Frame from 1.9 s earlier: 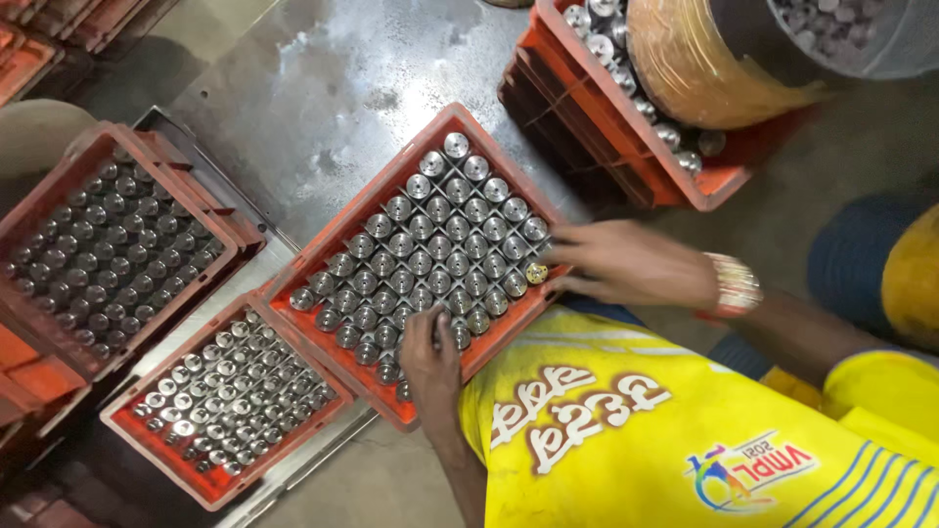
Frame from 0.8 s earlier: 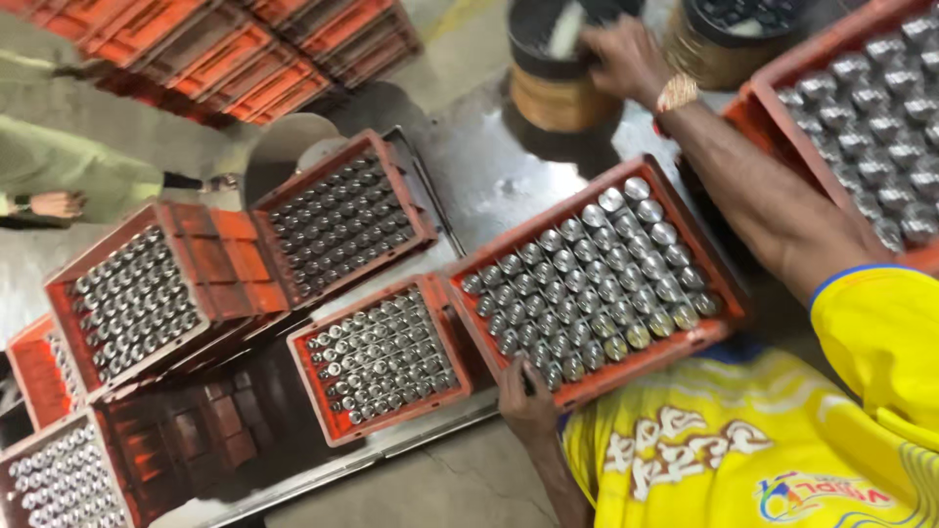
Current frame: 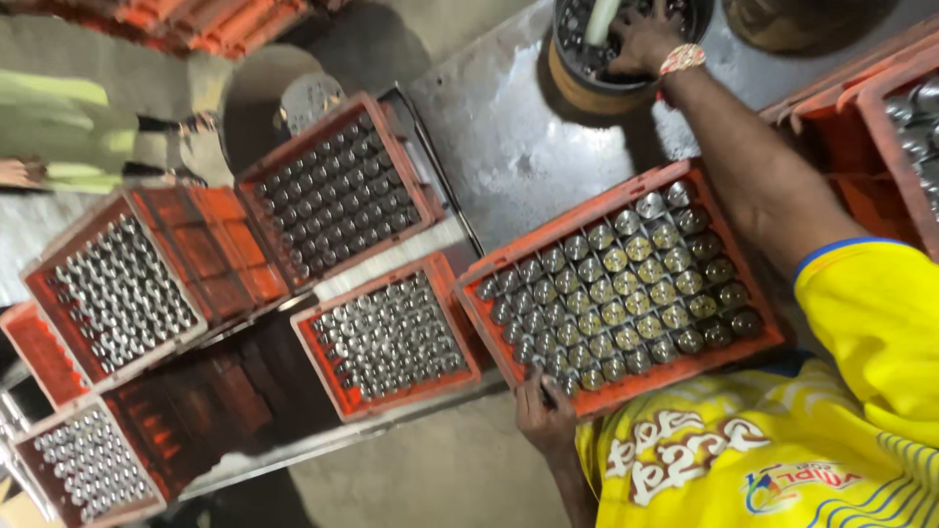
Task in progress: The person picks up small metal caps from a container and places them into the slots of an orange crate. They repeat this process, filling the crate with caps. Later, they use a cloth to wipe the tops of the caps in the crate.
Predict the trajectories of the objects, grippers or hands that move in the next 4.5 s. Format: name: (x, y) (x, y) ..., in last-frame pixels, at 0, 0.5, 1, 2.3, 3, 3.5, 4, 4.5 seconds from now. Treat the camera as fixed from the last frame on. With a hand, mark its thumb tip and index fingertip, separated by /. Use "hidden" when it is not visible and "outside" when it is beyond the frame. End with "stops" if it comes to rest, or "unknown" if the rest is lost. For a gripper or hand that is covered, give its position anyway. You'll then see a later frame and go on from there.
handful of small dark caps: hidden (639, 48) (638, 28) (524, 300) (517, 313) (492, 337) (488, 339) (485, 329)
left hand: (543, 378)/(538, 368) (538, 370)/(536, 362) (528, 361)/(524, 353) (495, 301)/(517, 288) (497, 308)/(512, 295) (470, 323)/(481, 307) (467, 321)/(479, 308) (461, 317)/(477, 297)

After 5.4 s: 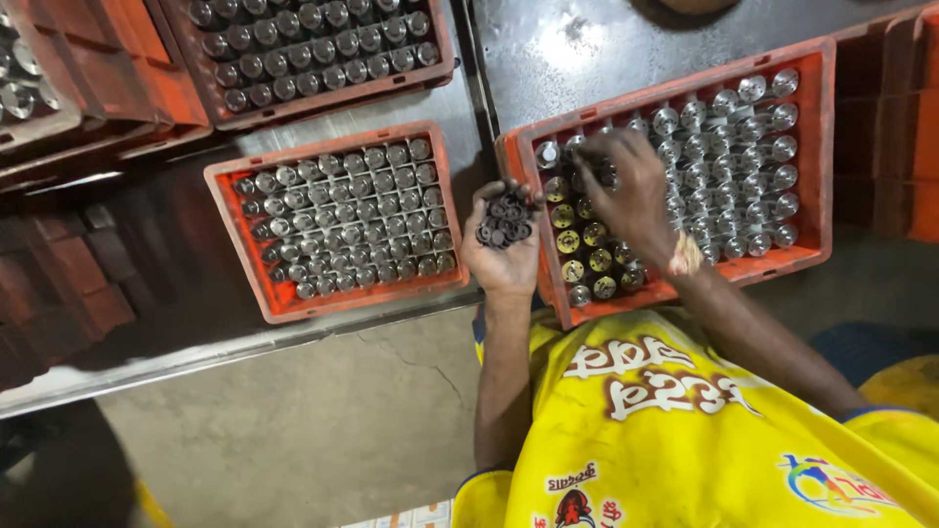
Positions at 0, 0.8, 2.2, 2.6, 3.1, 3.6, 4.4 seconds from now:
handful of small dark caps: (506, 219) (505, 224) (466, 253) (463, 264) (462, 265) (466, 264) (536, 229)
left hand: (477, 206)/(494, 188) (472, 211)/(495, 191) (438, 243)/(451, 232) (434, 254)/(447, 247) (434, 253)/(448, 250) (435, 253)/(451, 250) (512, 211)/(532, 212)
right hand: (577, 159)/(584, 144) (547, 242)/(551, 227) (562, 210)/(558, 190) (559, 230)/(558, 204) (558, 243)/(553, 210) (551, 225)/(554, 217) (638, 131)/(644, 126)

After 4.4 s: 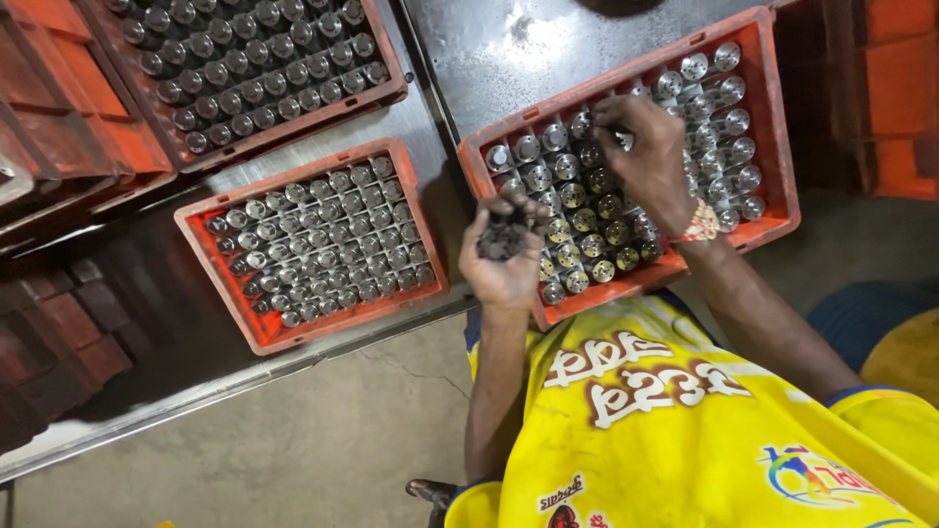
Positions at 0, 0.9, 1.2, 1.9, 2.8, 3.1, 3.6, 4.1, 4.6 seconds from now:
handful of small dark caps: (505, 232) (541, 207) (541, 208) (536, 208) (529, 195) stops
left hand: (479, 217)/(498, 215) (519, 181)/(540, 169) (519, 184)/(543, 175) (512, 188)/(533, 181) (499, 183)/(520, 171) (499, 182)/(518, 172) (505, 180)/(532, 154) (507, 181)/(529, 158) (502, 176)/(525, 150)
right hand: (597, 122)/(601, 116) (588, 194)/(592, 182) (562, 231)/(568, 216) (593, 126)/(606, 114) (624, 101)/(637, 95) (620, 147)/(630, 129) (564, 196)/(558, 177) (654, 78)/(672, 69) (606, 154)/(610, 140)

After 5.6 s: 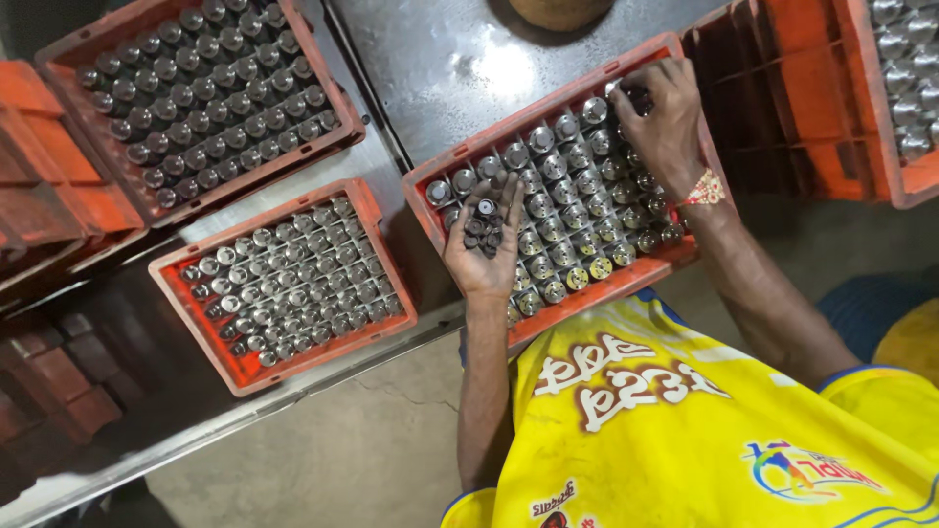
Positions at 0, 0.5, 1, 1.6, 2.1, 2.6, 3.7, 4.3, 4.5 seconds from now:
handful of small dark caps: (484, 226) (488, 226) (489, 227) (486, 226) (482, 272) (470, 292) (446, 298) stops
left hand: (465, 212)/(483, 187) (465, 208)/(487, 176) (471, 208)/(495, 176) (466, 207)/(488, 179) (459, 257)/(477, 218) (445, 281)/(462, 242) (421, 288)/(432, 247) (430, 277)/(447, 241) (427, 279)/(442, 244)
right hand: (617, 91)/(632, 84) (552, 149)/(553, 144) (565, 168)/(569, 153) (653, 104)/(650, 92) (498, 260)/(490, 247) (499, 291)/(478, 280) (470, 244)/(462, 231) (505, 198)/(507, 181) (516, 212)/(501, 196)

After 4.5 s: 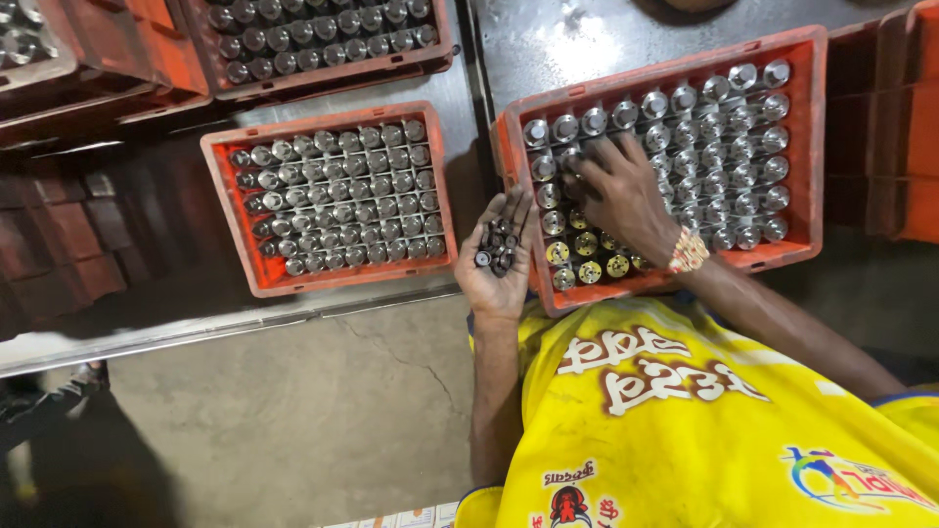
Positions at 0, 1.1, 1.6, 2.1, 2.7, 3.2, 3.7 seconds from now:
handful of small dark caps: (496, 248) (504, 239) (510, 244) (520, 240) (516, 236) (530, 241) (530, 241)
left hand: (477, 227)/(502, 196) (482, 220)/(507, 191) (491, 218)/(519, 184) (506, 216)/(536, 185) (501, 214)/(533, 185) (517, 214)/(545, 188) (521, 213)/(556, 193)
right hand: (581, 184)/(573, 163) (602, 170)/(599, 154) (541, 241)/(532, 218) (585, 206)/(582, 190) (613, 196)/(618, 178) (566, 226)/(567, 207) (631, 157)/(643, 143)

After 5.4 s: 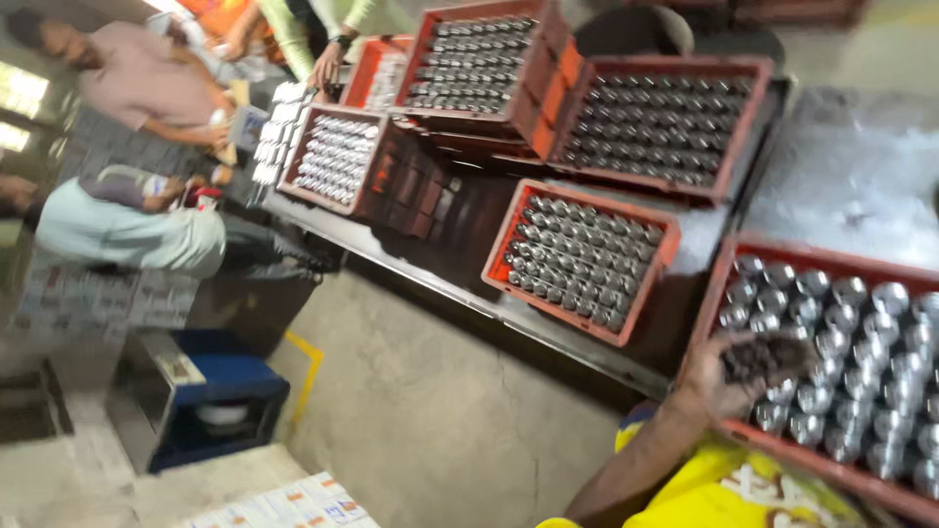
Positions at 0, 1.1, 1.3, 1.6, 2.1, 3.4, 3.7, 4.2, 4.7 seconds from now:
handful of small dark caps: (760, 361) (733, 361) (739, 370) (733, 357) (737, 356) (739, 355) (733, 362) (732, 355) (739, 362)
left hand: (752, 325)/(802, 333) (718, 333)/(748, 339) (725, 336)/(751, 343) (723, 329)/(745, 333) (726, 331)/(762, 328) (731, 331)/(765, 329) (733, 336)/(776, 331) (726, 330)/(761, 328) (735, 332)/(791, 324)
right hand: outside (735, 404)/(746, 382) (750, 401)/(764, 384) (904, 363)/(925, 357) (806, 378)/(814, 364) (882, 369)/(889, 367) (758, 385)/(775, 366) outside (780, 380)/(789, 360)

